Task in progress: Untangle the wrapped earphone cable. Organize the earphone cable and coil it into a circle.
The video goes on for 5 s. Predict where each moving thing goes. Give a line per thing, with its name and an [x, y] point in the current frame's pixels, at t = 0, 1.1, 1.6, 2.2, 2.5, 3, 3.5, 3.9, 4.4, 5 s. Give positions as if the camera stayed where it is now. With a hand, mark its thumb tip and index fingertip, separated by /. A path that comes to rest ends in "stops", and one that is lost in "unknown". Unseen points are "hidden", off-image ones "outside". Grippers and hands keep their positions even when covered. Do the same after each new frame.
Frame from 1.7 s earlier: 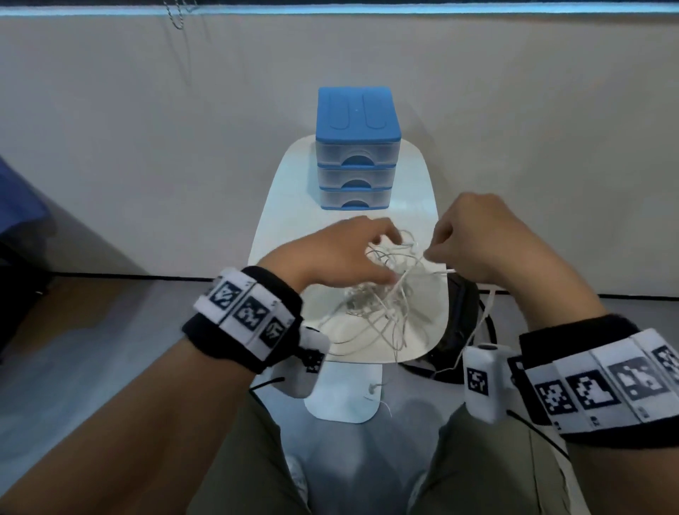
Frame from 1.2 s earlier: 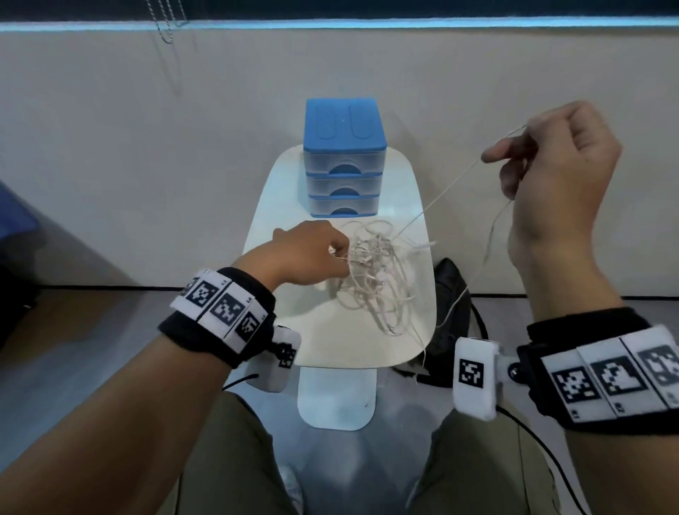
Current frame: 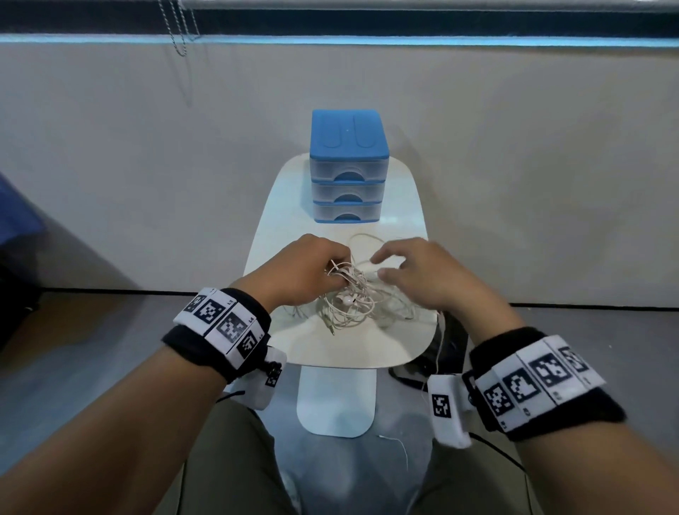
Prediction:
tangled bundle of white earphones: [352, 294] [357, 281] [358, 288] [358, 287] [355, 286] [362, 314] stops
single white earphone cable: hidden hidden hidden hidden hidden [422, 259] [444, 210] [437, 175] [427, 159] [448, 176]
left hand: [343, 282]/[338, 281] [351, 282]/[366, 273] [344, 284]/[368, 287] [366, 284]/[365, 274] [361, 279]/[359, 271] [384, 251]/[378, 212] [428, 218]/[438, 190] [450, 248]/[442, 247] [412, 116]/[397, 146] [481, 234]/[479, 222]
right hand: [378, 268]/[370, 261] [385, 261]/[384, 274] [394, 256]/[389, 270] [396, 267]/[391, 273] [373, 272]/[366, 261] [395, 235]/[398, 248] [442, 157]/[413, 111] [466, 162]/[430, 111] [419, 221]/[414, 219] outside/[454, 54]

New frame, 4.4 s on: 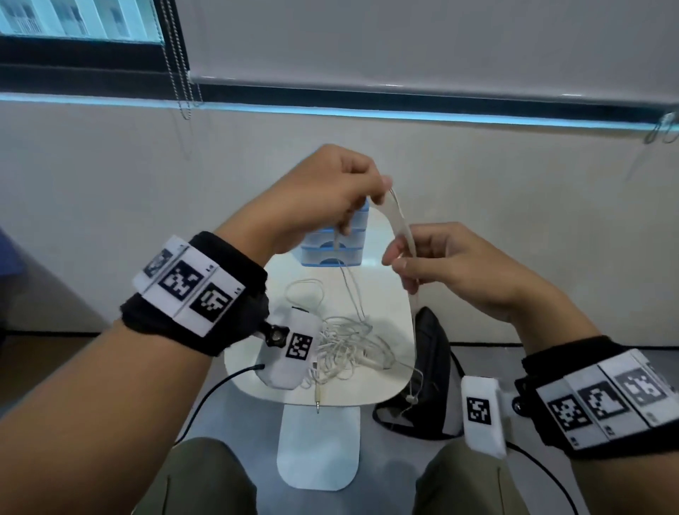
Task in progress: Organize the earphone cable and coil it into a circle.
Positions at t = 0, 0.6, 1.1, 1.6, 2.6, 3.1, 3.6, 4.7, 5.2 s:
tangled bundle of white earphones: [345, 345] [345, 345] [345, 345] [345, 345] [345, 345] [345, 345] [345, 345] [333, 359] [317, 331]
single white earphone cable: [398, 218] [414, 234] [399, 181] [393, 211] [319, 253] [325, 249] [320, 248] [325, 270] [325, 270]
left hand: [385, 185]/[374, 208] [444, 279]/[443, 269] [380, 181]/[381, 205] [403, 142]/[410, 169] [278, 256]/[294, 252] [318, 253]/[302, 258] [288, 256]/[280, 257] [315, 351]/[317, 343] [311, 326]/[322, 318]
right hand: [394, 268]/[390, 266] [457, 93]/[412, 148] [545, 198]/[516, 210] [348, 246]/[358, 181] [356, 257]/[351, 268] [353, 262]/[356, 264] [356, 264]/[358, 262] [365, 339]/[362, 333] [364, 321]/[360, 320]

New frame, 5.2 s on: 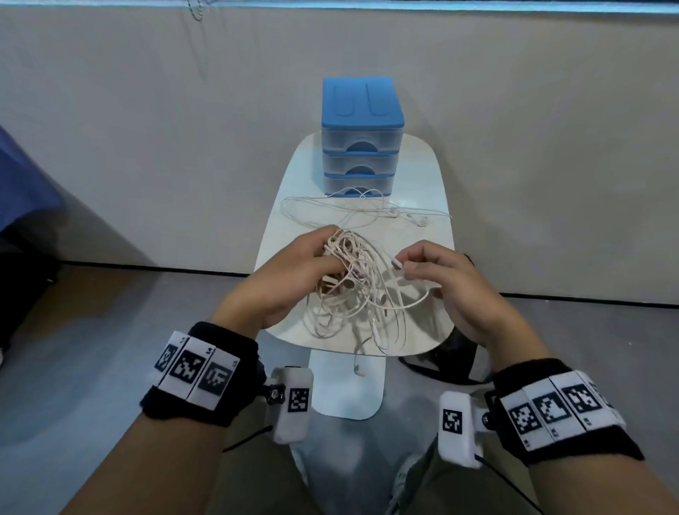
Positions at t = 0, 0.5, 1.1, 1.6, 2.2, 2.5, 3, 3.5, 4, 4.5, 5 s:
tangled bundle of white earphones: [359, 281] [349, 258] [350, 266] [359, 271] [361, 275] [361, 284] [387, 191] [424, 91] [382, 251] [376, 293] [375, 288]
left hand: [343, 270]/[356, 262] [336, 252]/[353, 228] [347, 266]/[362, 230] [345, 278]/[367, 243] [339, 270]/[371, 245] [346, 270]/[372, 243] [360, 177]/[390, 129] [417, 14]/outside [361, 221]/[379, 215] [366, 260]/[367, 268] [366, 240]/[366, 245]
right hand: [404, 268]/[399, 267] [418, 232]/[388, 252] [417, 249]/[392, 251] [408, 270]/[399, 260] [397, 248]/[398, 245] [382, 280]/[384, 277] [429, 185]/[436, 188] [463, 108]/[467, 107] [421, 235]/[428, 235] [407, 286]/[407, 282] [415, 244]/[410, 244]

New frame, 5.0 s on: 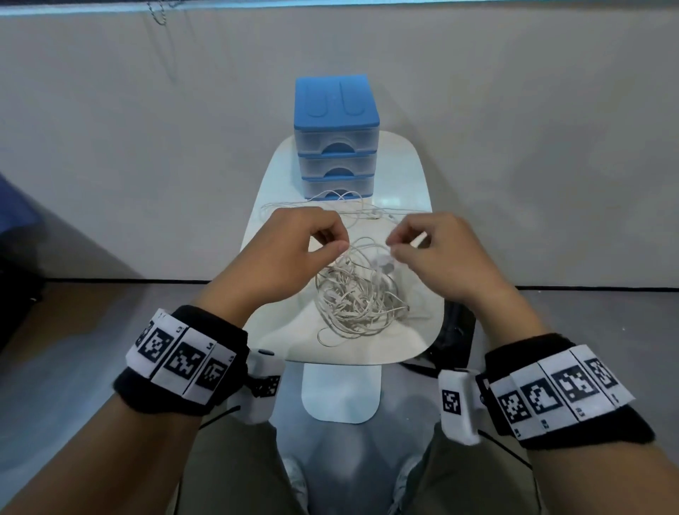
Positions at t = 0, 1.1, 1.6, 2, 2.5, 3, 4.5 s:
tangled bundle of white earphones: [358, 294] [369, 294] [363, 298] [363, 282] [365, 297] [372, 299] [369, 288]
left hand: [343, 246]/[343, 251] [353, 258]/[361, 249] [348, 245]/[351, 247] [340, 199]/[340, 201] [348, 228]/[349, 232] [336, 312]/[337, 304] [356, 301]/[372, 261]
right hand: [395, 247]/[390, 247] [402, 222]/[399, 232] [361, 241]/[355, 226] [364, 241]/[364, 223] [388, 166]/[396, 192] [402, 198]/[423, 209] [391, 144]/[386, 179]

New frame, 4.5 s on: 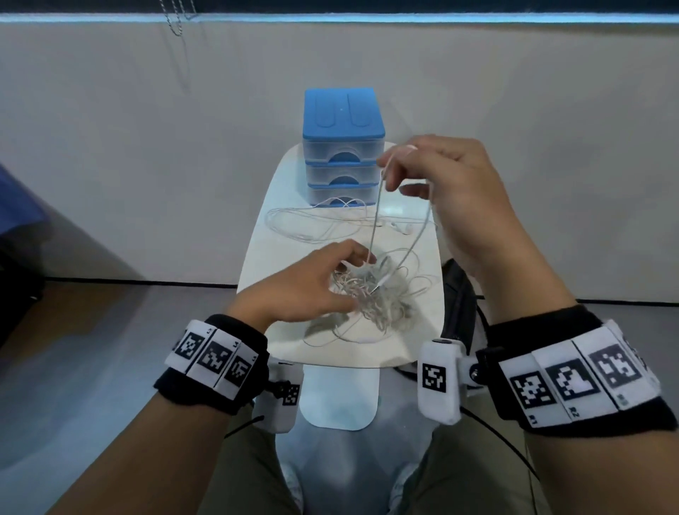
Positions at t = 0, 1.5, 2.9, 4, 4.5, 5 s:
tangled bundle of white earphones: [373, 292] [361, 295] [347, 294] stops
left hand: [359, 305]/[375, 267] [366, 257]/[365, 262] [343, 252]/[346, 230] [366, 258]/[355, 270] [353, 253]/[353, 253] [353, 249]/[354, 252]
right hand: [398, 156]/[393, 188] [377, 266]/[377, 264] [359, 274]/[368, 275] [450, 164]/[463, 192] [481, 208]/[485, 231] [383, 285]/[383, 281]

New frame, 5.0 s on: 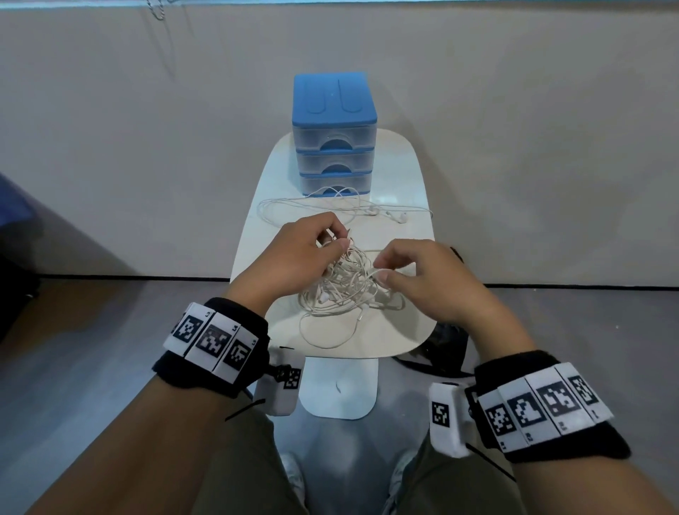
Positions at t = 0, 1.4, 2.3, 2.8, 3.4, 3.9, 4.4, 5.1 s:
tangled bundle of white earphones: [342, 284] [347, 294] [351, 287] [353, 283] [345, 286] [348, 297] [345, 308] [344, 303]
left hand: [347, 238]/[347, 242] [366, 273]/[360, 262] [389, 247]/[385, 245] [369, 232]/[373, 253] [366, 222]/[371, 246] [368, 245]/[351, 266] [353, 255]/[354, 277] [361, 248]/[362, 259]
right hand: [378, 274]/[377, 271] [373, 275]/[375, 277] [386, 189]/[381, 189] [361, 212]/[369, 243] [360, 208]/[364, 229] [423, 118]/[413, 152] [472, 87]/[474, 89] [352, 260]/[347, 235]

